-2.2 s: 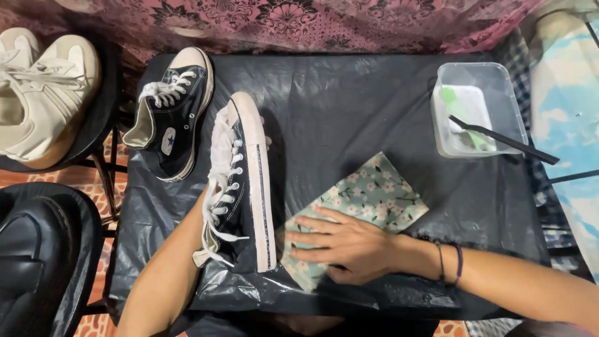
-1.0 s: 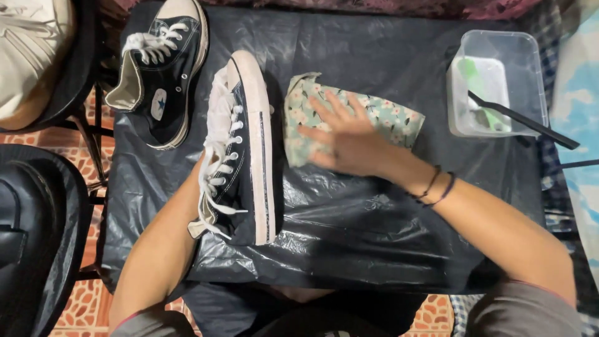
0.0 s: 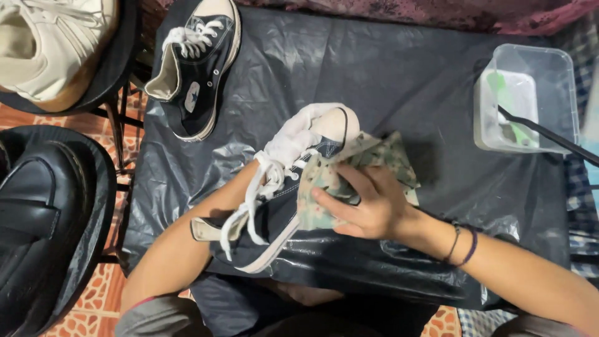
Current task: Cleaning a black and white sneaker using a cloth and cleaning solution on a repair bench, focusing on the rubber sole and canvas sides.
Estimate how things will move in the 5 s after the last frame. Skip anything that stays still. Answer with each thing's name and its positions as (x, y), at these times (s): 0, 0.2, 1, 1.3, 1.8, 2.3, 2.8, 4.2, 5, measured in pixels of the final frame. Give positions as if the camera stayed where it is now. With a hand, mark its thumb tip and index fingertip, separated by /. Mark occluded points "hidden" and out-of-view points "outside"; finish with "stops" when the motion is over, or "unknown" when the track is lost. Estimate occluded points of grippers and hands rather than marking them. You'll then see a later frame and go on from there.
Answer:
black and white canvas sneaker: (281, 195) (285, 197) (299, 210) (297, 210) (297, 210) (301, 211) (297, 211) (300, 204) (321, 216)
green floral cloth: (354, 178) (358, 177) (394, 174) (391, 174) (394, 180) (389, 186) (398, 191) (404, 194) (411, 198)
left hand: (319, 138)/(339, 104) (325, 132)/(344, 101) (349, 170)/(356, 134) (346, 173)/(349, 139) (361, 169)/(359, 137) (348, 167)/(349, 138) (340, 167)/(351, 133) (337, 158)/(363, 132) (330, 261)/(341, 164)
right hand: (331, 208)/(320, 181) (337, 197)/(318, 180) (360, 178)/(355, 149) (354, 177)/(349, 154) (358, 181)/(350, 155) (364, 177)/(368, 152) (361, 210)/(368, 178) (366, 203)/(356, 181) (373, 192)/(377, 172)

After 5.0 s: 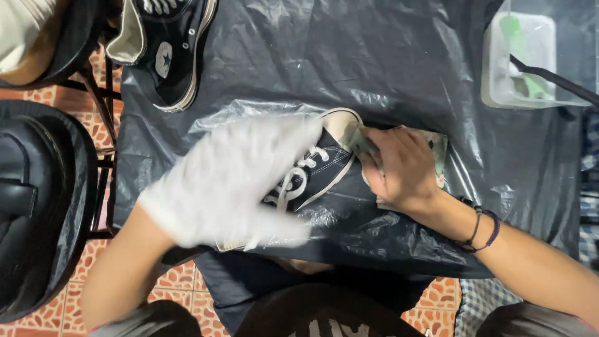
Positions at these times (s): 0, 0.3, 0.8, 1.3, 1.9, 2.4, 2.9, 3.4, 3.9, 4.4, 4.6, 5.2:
black and white canvas sneaker: (298, 180) (292, 178) (300, 168) (291, 160) (305, 118) (312, 105) (321, 115) (321, 119) (318, 116) (320, 117) (317, 114) (319, 118)
green floral cloth: (404, 159) (403, 160) (405, 158) (404, 160) (403, 154) (405, 120) (396, 113) (390, 117) (395, 103) (360, 156) (391, 108) (352, 165)
left hand: (309, 227)/(318, 122) (269, 221)/(278, 166) (266, 158)/(269, 141) (271, 208)/(298, 144) (290, 157)/(307, 85) (306, 159)/(314, 84) (316, 189)/(333, 92) (323, 198)/(336, 106) (309, 129)/(323, 111) (306, 128)/(322, 112) (307, 128)/(322, 113) (311, 127)/(322, 109)
right hand: (364, 156)/(367, 133) (372, 150)/(373, 124) (372, 149)/(377, 118) (368, 152)/(375, 117) (386, 125)/(393, 92) (372, 79)/(376, 47) (387, 62)/(382, 38) (350, 121)/(354, 93) (361, 109)/(362, 81) (307, 182)/(294, 156) (350, 121)/(347, 90) (293, 200)/(284, 177)

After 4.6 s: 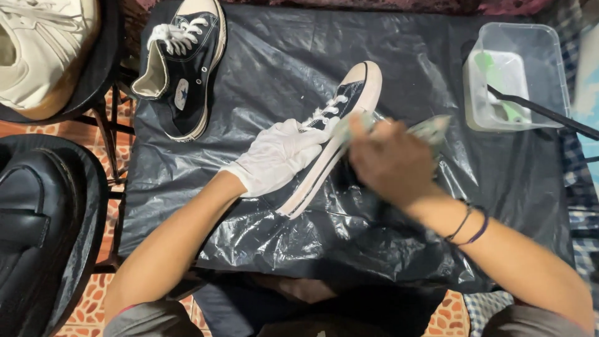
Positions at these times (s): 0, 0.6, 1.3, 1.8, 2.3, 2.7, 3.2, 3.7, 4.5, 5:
black and white canvas sneaker: (324, 142) (327, 146) (331, 153) (329, 150) (331, 148) (330, 145) (330, 144) (331, 151) (320, 175) (323, 183)
green floral cloth: (393, 136) (361, 188) (349, 200) (344, 202) (371, 166) (374, 165) (377, 155) (392, 129) (387, 149) (374, 198)
left hand: (315, 155)/(328, 141) (320, 154)/(328, 137) (330, 159)/(333, 144) (327, 159)/(329, 144) (326, 159)/(325, 145) (325, 157)/(324, 142) (323, 148)/(321, 136) (325, 156)/(338, 137) (327, 152)/(342, 127) (328, 169)/(340, 143)
right hand: (356, 148)/(353, 120) (306, 223)/(297, 201) (297, 234)/(288, 214) (295, 249)/(284, 228) (345, 182)/(338, 175) (340, 195)/(331, 173) (343, 181)/(336, 166) (375, 123)/(368, 101) (364, 139)/(360, 124) (313, 236)/(306, 219)

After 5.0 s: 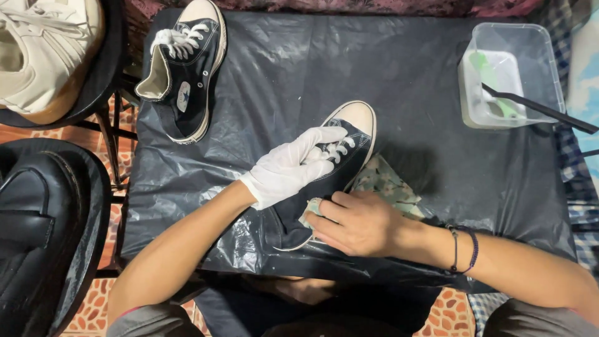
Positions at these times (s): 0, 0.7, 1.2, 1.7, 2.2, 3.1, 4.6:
black and white canvas sneaker: (323, 180) (317, 178) (313, 179) (309, 181) (308, 179) (312, 179) (311, 163)
green floral cloth: (374, 192) (411, 161) (372, 194) (366, 176) (362, 185) (403, 181) (373, 156)
left hand: (328, 165)/(339, 140) (327, 161)/(340, 136) (326, 151)/(340, 137) (315, 162)/(340, 132) (325, 167)/(337, 144) (318, 173)/(315, 172) (308, 147)/(304, 156)
right hand: (315, 231)/(308, 215) (361, 144)/(371, 142) (313, 218)/(318, 209) (322, 187)/(325, 177) (333, 199)/(336, 182) (350, 168)/(363, 164) (344, 177)/(341, 158)

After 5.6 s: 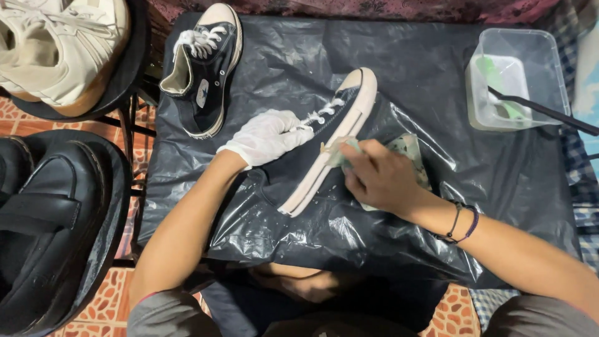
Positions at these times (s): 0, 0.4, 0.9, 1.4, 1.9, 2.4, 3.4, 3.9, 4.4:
black and white canvas sneaker: (316, 145) (319, 140) (311, 140) (300, 137) (294, 115) (275, 97) (317, 143) (318, 140) (317, 136)
green floral cloth: (382, 164) (374, 173) (375, 168) (389, 143) (390, 140) (373, 171) (386, 124) (377, 132) (370, 142)
left hand: (309, 136)/(300, 139) (307, 135)/(326, 110) (330, 147)/(323, 105) (301, 124)/(298, 109) (276, 112)/(292, 95) (252, 99)/(275, 81) (299, 131)/(327, 116) (303, 128)/(328, 110) (316, 126)/(318, 101)
right hand: (348, 172)/(344, 148) (331, 198)/(309, 183) (342, 187)/(336, 169) (387, 105)/(389, 89) (371, 87)/(370, 73) (315, 176)/(306, 173) (396, 94)/(401, 69) (367, 130)/(372, 106) (350, 154)/(345, 126)

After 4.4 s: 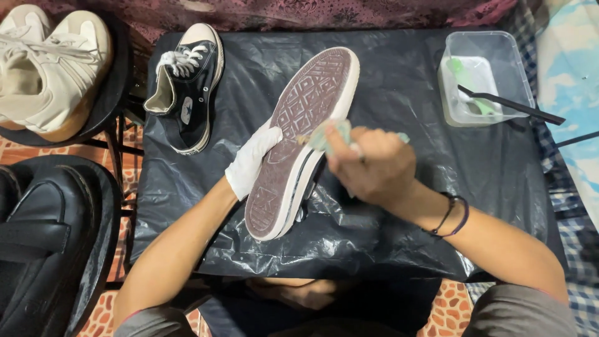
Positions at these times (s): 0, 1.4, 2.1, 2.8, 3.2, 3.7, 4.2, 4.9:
green floral cloth: (348, 145) (343, 196) (341, 153) (344, 194) (345, 196) (344, 183) (336, 184) (343, 184)
right hand: (331, 159)/(324, 132) (293, 234)/(286, 215) (321, 167)/(315, 146) (295, 242)/(284, 224) (286, 250)/(275, 234) (305, 204)/(296, 188) (300, 217)/(292, 212) (300, 207)/(293, 195)

